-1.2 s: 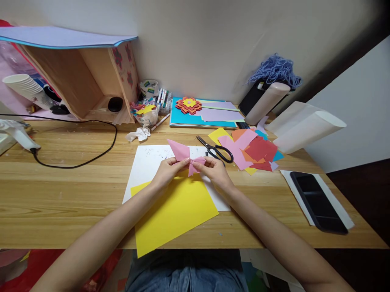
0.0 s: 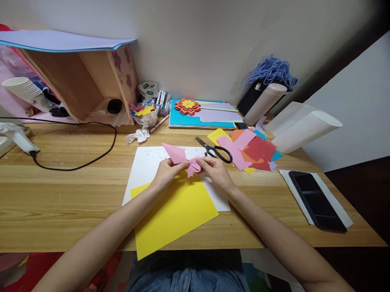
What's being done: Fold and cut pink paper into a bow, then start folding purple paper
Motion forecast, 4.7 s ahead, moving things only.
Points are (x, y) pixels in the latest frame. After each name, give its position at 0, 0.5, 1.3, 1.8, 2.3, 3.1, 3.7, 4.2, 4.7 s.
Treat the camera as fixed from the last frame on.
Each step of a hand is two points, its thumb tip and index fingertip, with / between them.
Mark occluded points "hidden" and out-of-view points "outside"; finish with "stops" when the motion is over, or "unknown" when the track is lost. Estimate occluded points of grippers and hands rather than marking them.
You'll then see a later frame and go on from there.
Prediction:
left hand: (190, 162)/(188, 162) (189, 162)/(188, 162) (191, 165)/(187, 164) (194, 169)/(189, 161) (191, 164)/(186, 158) (186, 157)/(187, 158) (188, 162)/(186, 165) (189, 161)/(190, 163) unknown
right hand: (197, 161)/(193, 166) (193, 169)/(191, 168) (195, 163)/(191, 163) (200, 161)/(198, 151) (202, 157)/(201, 155) (194, 166)/(201, 160) (196, 174)/(189, 177) (195, 172)/(190, 175) (195, 167)/(190, 170)

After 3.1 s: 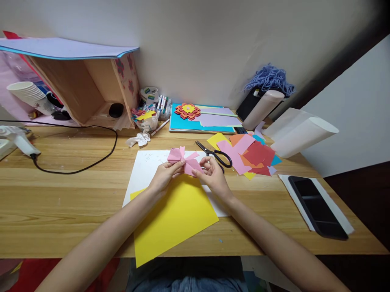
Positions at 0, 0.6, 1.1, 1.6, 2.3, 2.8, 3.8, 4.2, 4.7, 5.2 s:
pink paper bow: (185, 161) (189, 169) (188, 164) (185, 162) (187, 164) (186, 162) (188, 163) stops
right hand: (194, 171)/(201, 164) (197, 178)/(189, 181) (196, 176)/(190, 179) (195, 172)/(191, 174) (198, 176)/(190, 175) (194, 176)/(190, 178) (191, 173)/(192, 178) (193, 170)/(194, 174) stops

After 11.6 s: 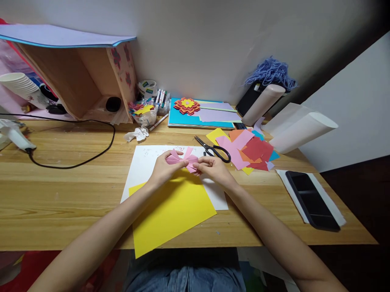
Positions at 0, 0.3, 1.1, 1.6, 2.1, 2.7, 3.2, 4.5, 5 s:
pink paper bow: (185, 160) (184, 159) (181, 156) (181, 155) (184, 157) (183, 158) (189, 166) (189, 117) (185, 118)
left hand: (189, 161)/(182, 156) (189, 161)/(182, 155) (186, 158)/(178, 155) (185, 158)/(177, 156) (189, 161)/(181, 154) (188, 161)/(182, 156) (191, 166)/(189, 164) (189, 119)/(182, 119) (201, 120)/(199, 122)
right hand: (193, 165)/(193, 168) (193, 167)/(193, 169) (193, 165)/(190, 161) (193, 164)/(192, 167) (191, 165)/(192, 169) (193, 166)/(194, 169) (199, 156)/(195, 158) (224, 136)/(217, 145) (232, 150)/(239, 144)

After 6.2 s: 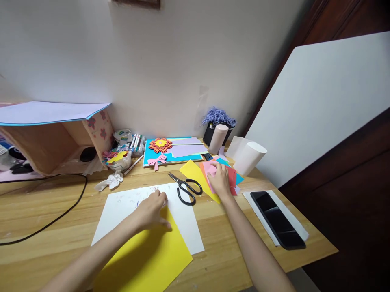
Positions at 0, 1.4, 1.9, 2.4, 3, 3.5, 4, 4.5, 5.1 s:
large yellow paper sheet: (148, 254) (192, 160) (211, 170) (212, 174) stops
purple paper sheet: (187, 147) (187, 147) (187, 147) (189, 143) (190, 136) (172, 180) (155, 216) (161, 194) (150, 202)
pink paper scraps: (211, 170) hidden (218, 192) stops
left hand: (170, 228)/(167, 207) (143, 193)/(146, 194) (173, 164)/(174, 164) (182, 154)/(180, 150) (184, 131)/(181, 138) (170, 207)/(182, 202) (143, 200)/(145, 195) (143, 208)/(143, 200) (126, 205)/(128, 208)
right hand: (211, 173)/(211, 165) (201, 171)/(203, 174) (220, 176)/(223, 180) (231, 177)/(235, 176) (225, 179)/(227, 177) (189, 185)/(179, 182) (167, 202)/(164, 195) (176, 191)/(178, 183) (172, 194)/(175, 195)

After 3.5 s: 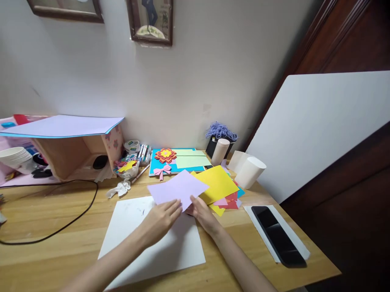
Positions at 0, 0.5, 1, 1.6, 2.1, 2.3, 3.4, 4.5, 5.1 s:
purple paper sheet: (178, 190) (159, 225) (164, 204) (154, 211) (152, 216) (146, 218) (147, 228) (148, 233) (149, 234)
left hand: (176, 215)/(187, 211) (151, 208)/(152, 203) (150, 215)/(149, 207) (135, 211)/(136, 215) (137, 210)/(139, 216) (140, 206)/(147, 208) (145, 210)/(148, 217) (148, 213)/(147, 223) (149, 215)/(148, 224)
right hand: (193, 196)/(184, 192) (172, 210)/(169, 204) (181, 201)/(182, 193) (177, 203)/(179, 205) (174, 209)/(174, 201) (167, 226)/(155, 215) (165, 216)/(163, 213) (159, 226)/(162, 226) (166, 214)/(168, 221)

